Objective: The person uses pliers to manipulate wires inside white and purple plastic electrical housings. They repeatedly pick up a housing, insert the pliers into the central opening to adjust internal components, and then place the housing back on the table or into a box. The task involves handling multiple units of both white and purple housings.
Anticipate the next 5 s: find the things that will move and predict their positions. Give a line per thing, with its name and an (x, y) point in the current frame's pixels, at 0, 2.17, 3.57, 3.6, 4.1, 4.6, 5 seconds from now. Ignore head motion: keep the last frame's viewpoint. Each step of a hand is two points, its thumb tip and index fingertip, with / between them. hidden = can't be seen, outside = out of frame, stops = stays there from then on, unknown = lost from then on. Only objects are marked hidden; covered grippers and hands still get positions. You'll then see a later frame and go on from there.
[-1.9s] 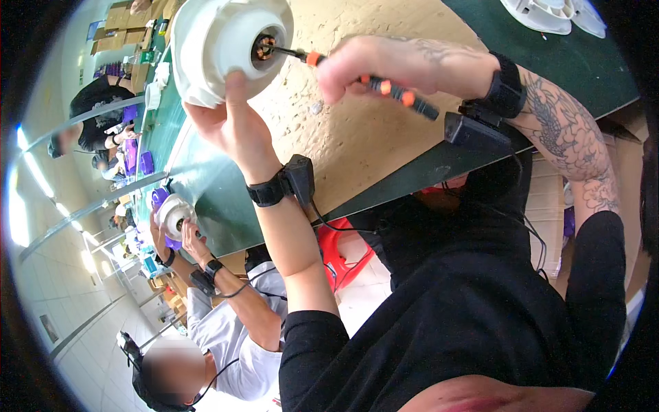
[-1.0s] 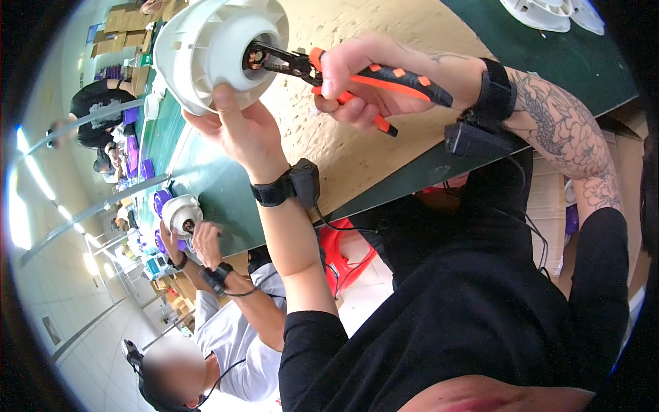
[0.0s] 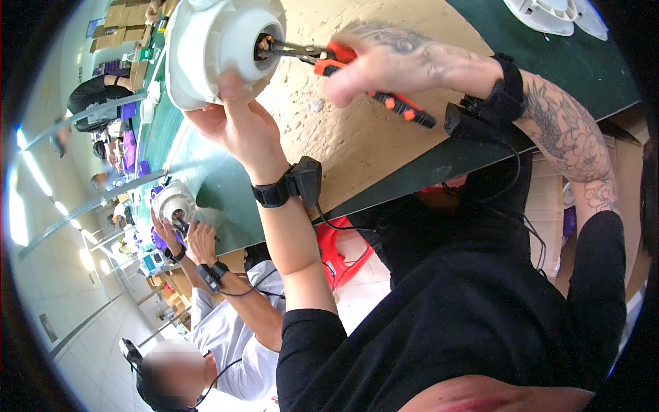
white plastic motor housing: (224, 48) (219, 46) (243, 51) (239, 49) (232, 45) (238, 50) (233, 49)
orange and black pliers: (336, 62) (340, 58) (336, 78) (335, 79) (336, 75) (334, 79) (336, 68)
left hand: (230, 73)/(186, 69) (229, 75)/(190, 67) (224, 75)/(200, 72) (224, 75)/(200, 73) (219, 77)/(203, 63) (221, 80)/(213, 70) (217, 80)/(195, 75)
right hand: (332, 101)/(349, 82) (337, 91)/(358, 66) (327, 106)/(354, 110) (327, 110)/(359, 107) (316, 95)/(324, 115) (319, 87)/(335, 106) (334, 100)/(350, 91)

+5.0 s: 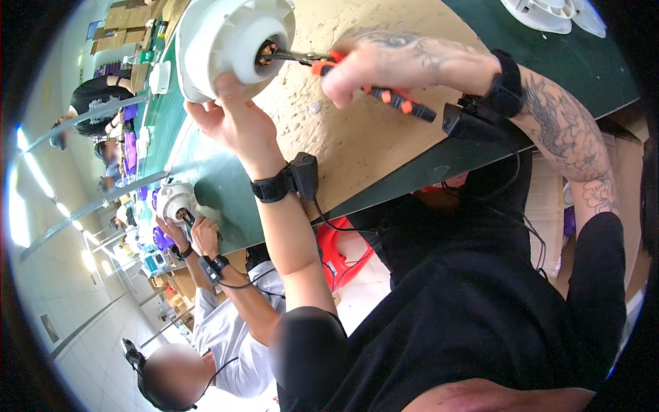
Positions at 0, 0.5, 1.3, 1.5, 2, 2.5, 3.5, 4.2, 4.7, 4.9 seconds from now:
orange and black pliers: (336, 66) (345, 53) (335, 73) (339, 62) (335, 58) (330, 69) (336, 65) (347, 60) (346, 68) (349, 57)
left hand: (219, 77)/(198, 73) (225, 73)/(202, 69) (222, 75)/(203, 63) (228, 74)/(196, 75) (226, 66)/(215, 55) (222, 74)/(210, 60) (225, 73)/(217, 67) (229, 65)/(213, 61) (227, 71)/(211, 68) (234, 69)/(206, 68)
right hand: (334, 97)/(350, 89) (339, 91)/(367, 65) (331, 98)/(358, 98) (338, 95)/(348, 70) (326, 77)/(337, 93) (320, 83)/(337, 101) (332, 88)/(349, 92) (342, 88)/(352, 102) (330, 100)/(346, 115) (351, 90)/(365, 60)

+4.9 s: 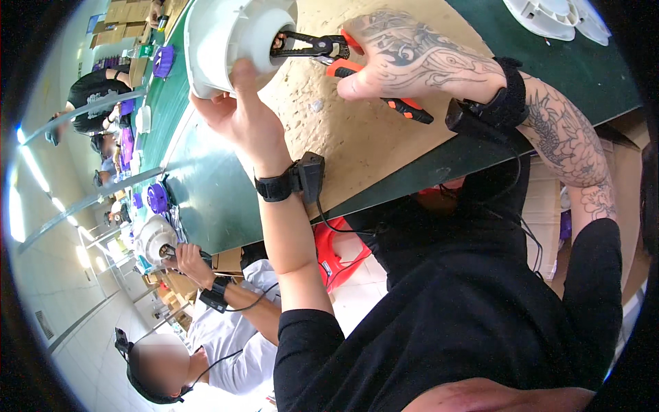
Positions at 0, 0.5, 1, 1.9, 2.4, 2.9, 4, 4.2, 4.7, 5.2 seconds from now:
white plastic motor housing: (238, 42) (231, 38) (252, 30) (243, 32) (256, 26) (253, 34) (250, 25) (249, 26) (256, 37) (242, 40)
left hand: (234, 64)/(207, 62) (230, 64)/(208, 57) (239, 55)/(229, 48) (240, 65)/(215, 56) (245, 55)/(230, 47) (219, 66)/(229, 45) (242, 56)/(221, 48) (241, 57)/(220, 48) (256, 51)/(211, 47) (232, 66)/(199, 59)
right hand: (348, 88)/(364, 59) (345, 83)/(361, 51) (341, 87)/(365, 71) (333, 104)/(363, 88) (361, 91)/(372, 90) (342, 102)/(370, 88) (333, 99)/(365, 87) (333, 99)/(359, 87) (346, 86)/(372, 67) (327, 82)/(352, 95)

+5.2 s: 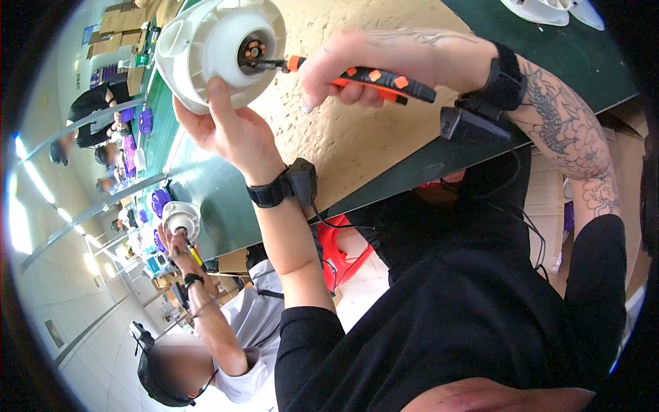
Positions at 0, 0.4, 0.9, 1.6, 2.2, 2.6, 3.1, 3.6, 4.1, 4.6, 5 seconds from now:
white plastic motor housing: (220, 54) (190, 81) (244, 71) (254, 76) (256, 53) (250, 54) (255, 47) (283, 31) outside outside (323, 97)
orange and black pliers: (324, 72) (326, 107) (331, 56) (340, 63) (347, 42) (344, 41) (342, 38) (369, 35) (526, 55) hidden outside
purple plastic motor housing: hidden hidden hidden (203, 18) (203, 18) (196, 24) (184, 42) (239, 66) (289, 28) (287, 22) (290, 33)
small copper-wound motor stator: hidden hidden hidden hidden (188, 17) (176, 35) (167, 49) (223, 62) (270, 16) (271, 19) (287, 35)
left hand: (212, 82)/(181, 77) (175, 99)/(167, 98) (205, 80)/(192, 80) (230, 67)/(204, 75) (175, 64)/(185, 61) (201, 35)/(180, 30) (199, 53)/(182, 57) (253, 87)/(238, 88) (267, 55)/(251, 58) (265, 59)/(264, 51) (257, 76)/(241, 54)
right hand: (300, 96)/(332, 103) (317, 141)/(341, 136) (337, 79)/(339, 35) (342, 80)/(333, 33) (359, 68)/(362, 38) (356, 70)/(350, 32) (358, 67)/(353, 32) (371, 66)/(390, 38) (514, 77)/(524, 42) unknown

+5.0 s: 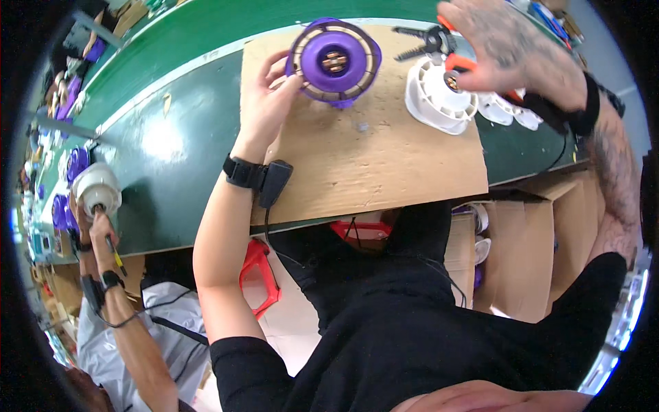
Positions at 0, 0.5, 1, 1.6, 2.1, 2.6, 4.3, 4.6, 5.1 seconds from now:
orange and black pliers: (451, 44) (393, 52) (380, 64) (376, 71) (397, 85) (377, 97) (392, 136) (393, 140) (403, 121)
purple plastic motor housing: (334, 63) (319, 77) (314, 86) (295, 81) (197, 68) (273, 79) (292, 79) stops
small copper-wound motor stator: (334, 62) (342, 65) (337, 73) (327, 72) (345, 66) (326, 60) hidden hidden outside
left hand: (301, 76)/(293, 51) (303, 79)/(295, 54) (291, 73)/(288, 54) (288, 61)/(274, 43) (187, 56)/(176, 53) (240, 63)/(237, 67) outside outside (284, 58)/(298, 18)
right hand: (470, 76)/(461, 30) (420, 79)/(404, 37) (408, 82)/(383, 42) (385, 99)/(384, 60) (396, 112)/(407, 85) (368, 114)/(375, 110) (409, 161)/(385, 136) (411, 162)/(377, 129) (410, 147)/(382, 111)

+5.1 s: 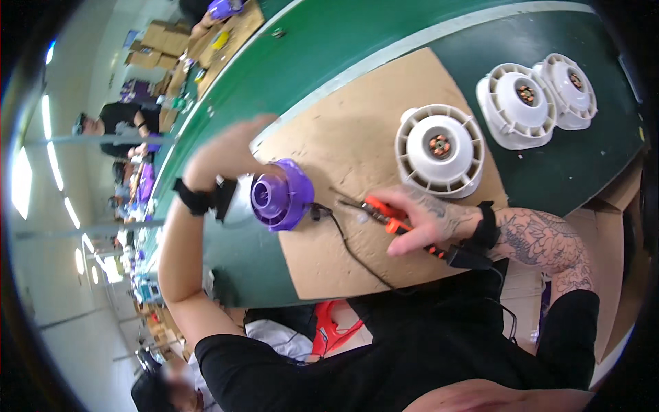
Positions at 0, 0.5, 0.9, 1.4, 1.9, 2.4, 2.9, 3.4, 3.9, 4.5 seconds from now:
white plastic motor housing: (440, 149) (440, 149) (440, 149) (446, 150) (329, 148) (317, 160) (331, 157) (340, 157) stops
orange and black pliers: (387, 216) (387, 210) (380, 217) (382, 225) (388, 217) (397, 173) (399, 170) stops
purple plastic motor housing: (281, 195) (254, 139) (229, 98) (246, 110) stops
left hand: (278, 173)/(276, 118) (259, 146)/(249, 108) (243, 118)/(233, 107) (430, 137)/(411, 110) (311, 149)/(275, 134) (295, 161)/(266, 149) (309, 162)/(276, 156) (323, 160)/(283, 156) (332, 160)/(284, 155) (327, 159)/(284, 154)
right hand: (387, 252)/(368, 206) (390, 251)/(381, 219) (384, 256)/(372, 225) (392, 259)/(366, 219) (397, 258)/(374, 211) (402, 196)/(407, 157) (408, 189)/(414, 156) stops

